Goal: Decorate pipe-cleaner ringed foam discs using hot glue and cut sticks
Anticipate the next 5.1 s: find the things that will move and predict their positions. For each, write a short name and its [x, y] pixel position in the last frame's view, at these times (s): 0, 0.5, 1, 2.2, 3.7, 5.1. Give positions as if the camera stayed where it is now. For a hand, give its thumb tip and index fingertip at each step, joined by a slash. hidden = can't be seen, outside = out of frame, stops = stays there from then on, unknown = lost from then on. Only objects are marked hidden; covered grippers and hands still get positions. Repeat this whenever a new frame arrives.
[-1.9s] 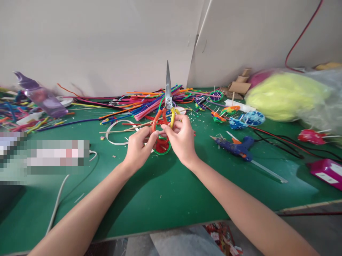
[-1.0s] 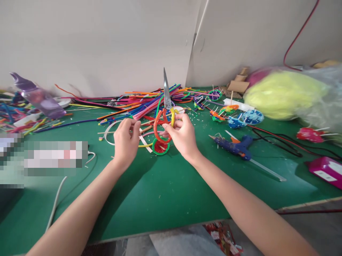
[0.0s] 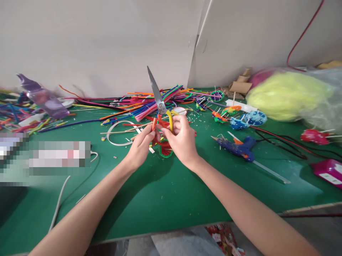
scissors with orange and yellow handles: [161, 108] [161, 108] [159, 109] [183, 110] [164, 125] [178, 114]
long white tape strip: [136, 127] [136, 127] [136, 127] [135, 129] [142, 134] [159, 130]
left hand: [156, 132]/[163, 132] [155, 132]/[162, 133] [152, 129]/[157, 138] [134, 127]/[137, 118] [151, 133]/[153, 134] [163, 145]/[158, 141]
right hand: [162, 129]/[170, 122] [162, 129]/[169, 122] [160, 131]/[166, 125] [177, 109]/[181, 118] [164, 135]/[168, 128] [166, 130]/[172, 123]

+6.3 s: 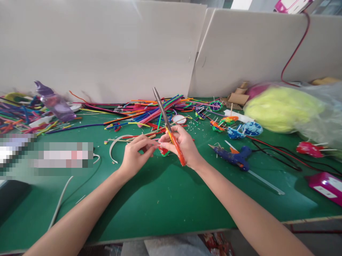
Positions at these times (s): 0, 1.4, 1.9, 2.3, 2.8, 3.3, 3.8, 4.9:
scissors with orange and yellow handles: [169, 128] [177, 123] [171, 124] [172, 125] [170, 125] [172, 123] [172, 123] [153, 144]
right hand: [159, 144]/[168, 135] [164, 138]/[173, 130] [163, 137]/[172, 132] [163, 138]/[171, 131] [162, 138]/[172, 132] [163, 137]/[173, 132] [164, 138]/[175, 131] [159, 149]/[162, 142]

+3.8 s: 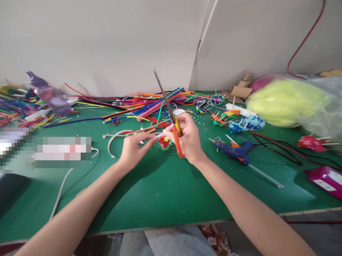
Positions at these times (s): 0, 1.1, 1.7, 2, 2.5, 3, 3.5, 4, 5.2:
scissors with orange and yellow handles: [171, 116] [152, 138] [169, 121] [169, 118] [172, 116] [170, 117] [168, 119] stops
long white tape strip: [155, 137] [148, 130] [150, 134] [153, 131] stops
right hand: [163, 131]/[175, 124] [158, 142]/[160, 135] [160, 139]/[167, 129] [160, 137]/[168, 127] [160, 135]/[169, 126] [160, 136]/[169, 126] [158, 138]/[167, 127] stops

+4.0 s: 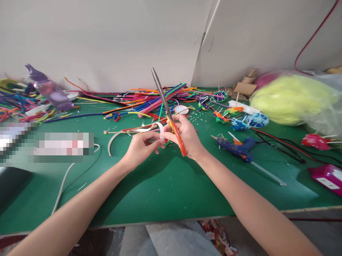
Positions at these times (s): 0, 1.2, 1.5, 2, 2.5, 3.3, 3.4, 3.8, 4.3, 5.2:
scissors with orange and yellow handles: [169, 116] [170, 116] [182, 113] [205, 133] [188, 134] [187, 134] [187, 134] [190, 133] [178, 116] [166, 124]
long white tape strip: [154, 124] [154, 124] [152, 125] [150, 125] [150, 125] [150, 125] [150, 125] [158, 130] stops
short white tape backing piece: hidden hidden hidden hidden hidden hidden hidden [159, 141] [156, 134] [158, 134]
left hand: [165, 140]/[166, 142] [164, 139]/[166, 142] [163, 139]/[164, 144] [164, 139]/[165, 146] [162, 138]/[164, 145] [162, 137]/[164, 142] [161, 136]/[163, 142] [161, 136]/[162, 144] [158, 132]/[161, 139] [158, 133]/[159, 137]
right hand: [159, 133]/[169, 124] [159, 133]/[169, 124] [177, 126]/[185, 119] [207, 149]/[210, 135] [190, 149]/[193, 137] [189, 145]/[193, 138] [188, 145]/[193, 138] [190, 141]/[197, 135] [166, 136]/[174, 128] [155, 139]/[167, 131]

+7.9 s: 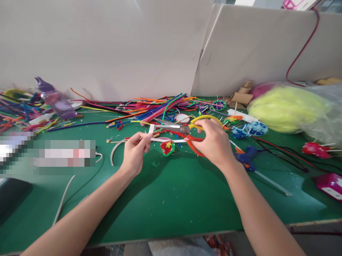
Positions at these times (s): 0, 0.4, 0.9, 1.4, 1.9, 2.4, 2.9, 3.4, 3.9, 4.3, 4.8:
scissors with orange and yellow handles: [184, 129] [179, 133] [179, 131] [181, 131] [197, 120] [187, 128] [189, 125] [181, 129] [180, 132] stops
short white tape backing piece: [151, 130] [150, 129] [150, 130] [150, 131] [167, 142] [173, 154] [174, 163] [175, 172] stops
short white tape piece: hidden hidden hidden hidden hidden hidden [176, 145] [164, 147] stops
left hand: [152, 134]/[149, 143] [153, 135]/[150, 144] [151, 135]/[148, 145] [152, 136]/[148, 145] [166, 146]/[164, 151] [172, 156]/[169, 158] [172, 163]/[172, 165] [169, 149]/[168, 153] [170, 150]/[166, 154] stops
right hand: [191, 136]/[193, 127] [182, 140]/[188, 132] [184, 136]/[190, 134] [187, 134]/[192, 135] [189, 128]/[196, 116] [179, 149]/[178, 134] [179, 142]/[181, 130] [168, 144]/[174, 134] [168, 148]/[174, 136] [170, 152]/[174, 136] [172, 151]/[175, 136]

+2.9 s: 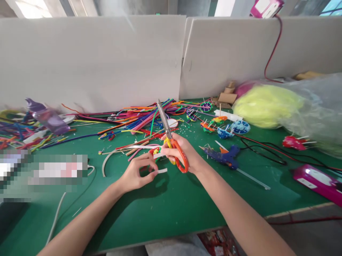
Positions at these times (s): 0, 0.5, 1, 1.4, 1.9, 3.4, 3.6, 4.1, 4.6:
scissors with orange and yellow handles: [169, 135] [163, 139] [161, 143] [161, 144] [163, 142] [164, 143] [162, 145] [176, 161] [174, 166]
short white tape backing piece: [162, 171] [163, 179] stops
short white tape piece: [159, 155] [148, 158] [147, 157] [149, 158] [149, 158] [148, 157] [147, 157] stops
left hand: [158, 171]/[158, 173] [154, 159]/[153, 162] [154, 160]/[152, 163] [155, 160]/[153, 163] [155, 160]/[152, 166] [155, 159]/[152, 164] [154, 158]/[152, 162] [150, 155]/[147, 163] [151, 158]/[151, 162]
right hand: [160, 152]/[163, 140] [150, 155]/[158, 144] [151, 159]/[158, 146] [153, 162]/[158, 146] [156, 161]/[158, 146] [153, 159]/[160, 146] [149, 164]/[158, 148] [167, 169]/[170, 166] [169, 177]/[172, 168]

